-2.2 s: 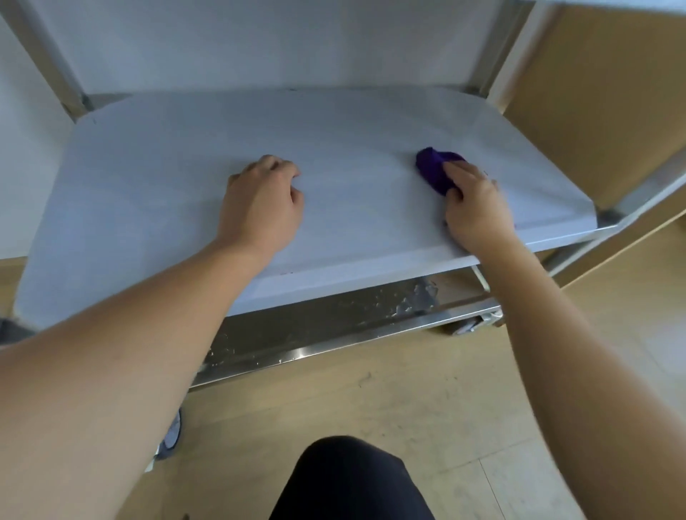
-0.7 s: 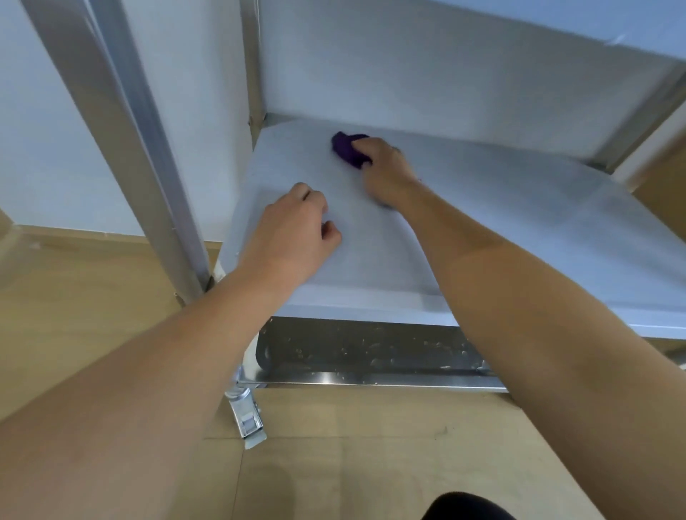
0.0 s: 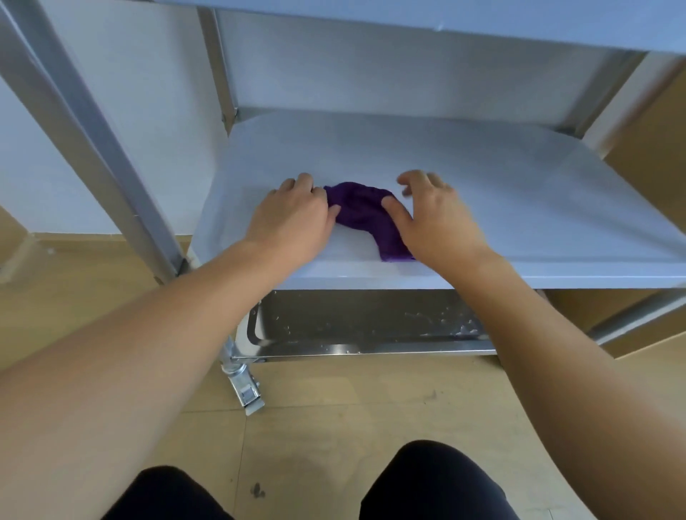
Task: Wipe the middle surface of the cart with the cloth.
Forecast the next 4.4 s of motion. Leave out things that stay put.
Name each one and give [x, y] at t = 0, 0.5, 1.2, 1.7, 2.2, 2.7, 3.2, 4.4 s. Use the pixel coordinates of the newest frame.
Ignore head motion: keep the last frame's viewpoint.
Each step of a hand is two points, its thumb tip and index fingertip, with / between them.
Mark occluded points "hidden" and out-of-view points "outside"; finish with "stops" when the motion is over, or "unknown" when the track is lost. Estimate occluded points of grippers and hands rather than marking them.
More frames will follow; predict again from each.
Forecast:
purple cloth: [369, 214] [386, 215] [397, 229] [397, 206] [377, 204] [379, 219] [381, 220] [378, 198]
left hand: [331, 198]/[312, 201] [358, 194]/[353, 183] [392, 198]/[373, 176] [389, 210]/[355, 177] [375, 169]/[368, 157] [357, 183]/[337, 161] [348, 201]/[375, 193] [355, 181]/[337, 165]
right hand: [387, 196]/[399, 190] [382, 186]/[401, 193] [390, 190]/[393, 188] [405, 167]/[432, 157] [392, 204]/[405, 157] [410, 206]/[433, 187] [421, 212]/[401, 188] [400, 197]/[418, 187]

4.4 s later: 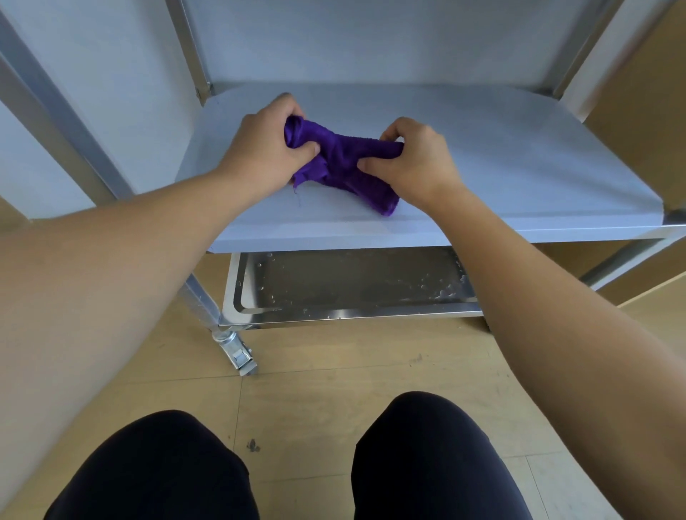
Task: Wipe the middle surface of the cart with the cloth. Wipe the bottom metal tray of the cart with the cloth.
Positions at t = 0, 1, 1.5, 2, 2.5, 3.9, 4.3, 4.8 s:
purple cloth: [343, 161] [351, 194] [309, 299] [292, 296] [287, 264] [310, 268] [312, 274] [305, 261]
left hand: [318, 144]/[300, 129] [297, 238]/[306, 235] [253, 318]/[254, 304] [246, 319]/[246, 319] [245, 326]/[246, 314] [261, 304]/[262, 304] [296, 283]/[288, 277] [301, 266]/[289, 251]
right hand: [364, 158]/[382, 149] [365, 216]/[348, 164] [324, 307]/[302, 278] [294, 301]/[290, 286] [294, 270]/[288, 250] [318, 276]/[308, 251] [317, 294]/[321, 267] [305, 272]/[315, 252]

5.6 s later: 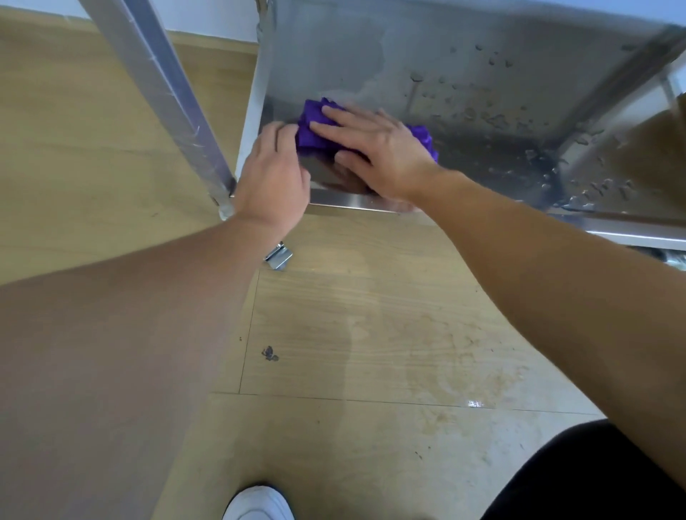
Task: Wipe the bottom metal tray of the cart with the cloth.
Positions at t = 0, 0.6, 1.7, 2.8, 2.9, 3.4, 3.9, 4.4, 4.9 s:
purple cloth: [341, 129] [386, 112] [289, 143] [514, 152] [568, 154] [606, 169] [650, 179] [653, 169] [586, 157]
left hand: [296, 162]/[293, 130] [294, 162]/[293, 137] [262, 161]/[260, 137] [429, 172]/[428, 157] [437, 173]/[434, 164] [521, 194]/[520, 185] [534, 193]/[532, 185] [535, 195]/[537, 182] [522, 185]/[525, 179]
right hand: [344, 154]/[318, 127] [377, 115]/[382, 77] [292, 165]/[273, 133] [522, 157]/[521, 129] [565, 161]/[575, 131] [614, 174]/[617, 147] [658, 184]/[660, 158] [659, 173]/[663, 147] [585, 164]/[589, 134]

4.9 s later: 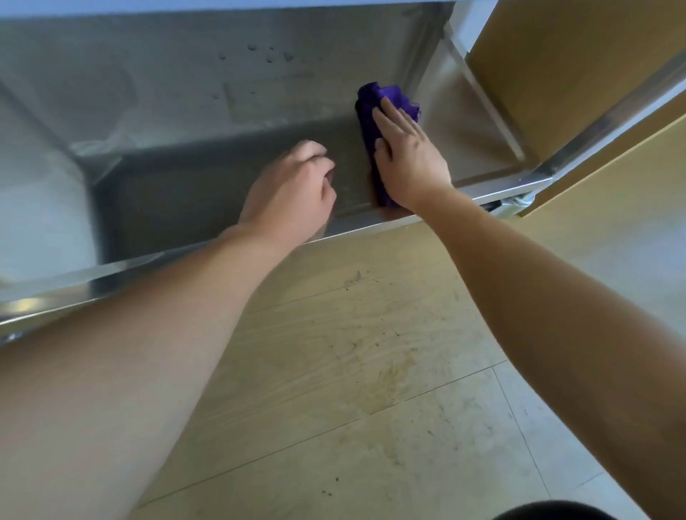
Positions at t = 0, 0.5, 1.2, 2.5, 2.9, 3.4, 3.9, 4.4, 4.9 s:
purple cloth: [381, 129] [255, 122] [323, 84] [225, 62] [293, 65] [294, 82] [188, 88] [112, 107] [62, 170]
left hand: [319, 177]/[327, 168] [203, 179]/[210, 159] [205, 176]/[199, 164] [220, 178]/[215, 166] [221, 181]/[213, 171] [208, 177]/[212, 174] [28, 215]/[57, 203] [38, 222]/[51, 207] [23, 216]/[36, 200]
right hand: [380, 137]/[376, 104] [259, 134]/[241, 99] [320, 89]/[328, 58] [234, 83]/[221, 52] [298, 80]/[293, 56] [288, 101]/[291, 70] [182, 107]/[183, 80] [136, 131]/[119, 98] [103, 183]/[65, 144]

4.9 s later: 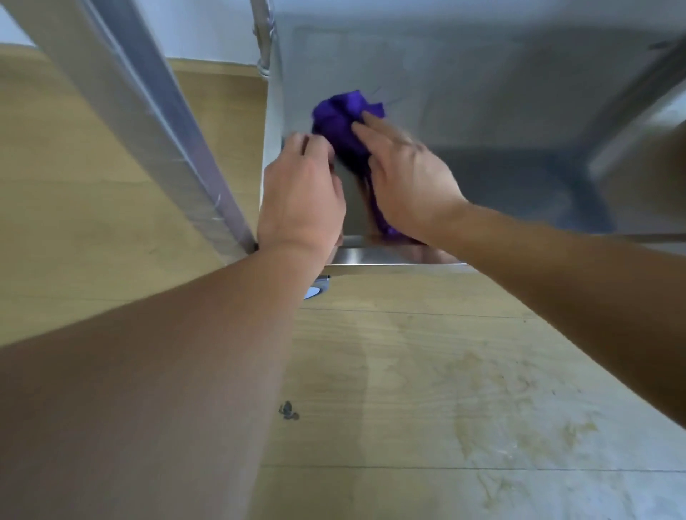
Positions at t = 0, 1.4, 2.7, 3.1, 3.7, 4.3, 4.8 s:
purple cloth: [352, 137] [513, 152] outside [583, 106] [547, 109] [356, 128] [322, 197]
left hand: [321, 168]/[329, 158] [488, 184]/[480, 171] [560, 192]/[563, 170] [564, 189]/[567, 168] [408, 145]/[424, 132] [257, 179]/[269, 168] [247, 160]/[253, 152]
right hand: [382, 155]/[362, 116] [547, 164]/[532, 127] outside [617, 116]/[602, 84] [565, 131]/[562, 95] [387, 141]/[360, 110] [355, 199]/[312, 179]

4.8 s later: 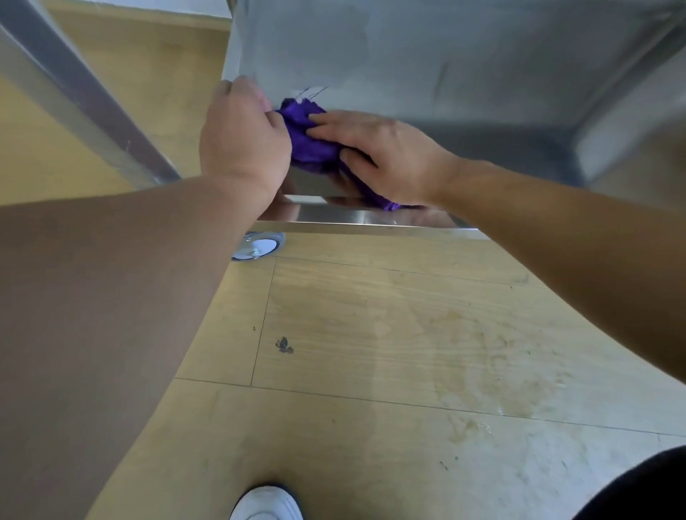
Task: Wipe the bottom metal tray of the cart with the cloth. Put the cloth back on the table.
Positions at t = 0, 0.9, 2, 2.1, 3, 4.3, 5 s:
purple cloth: [322, 148] [441, 196] hidden hidden hidden hidden hidden
left hand: [255, 108]/[261, 102] [402, 209]/[432, 158] unknown
right hand: [351, 151]/[314, 131] [431, 212]/[455, 189] unknown

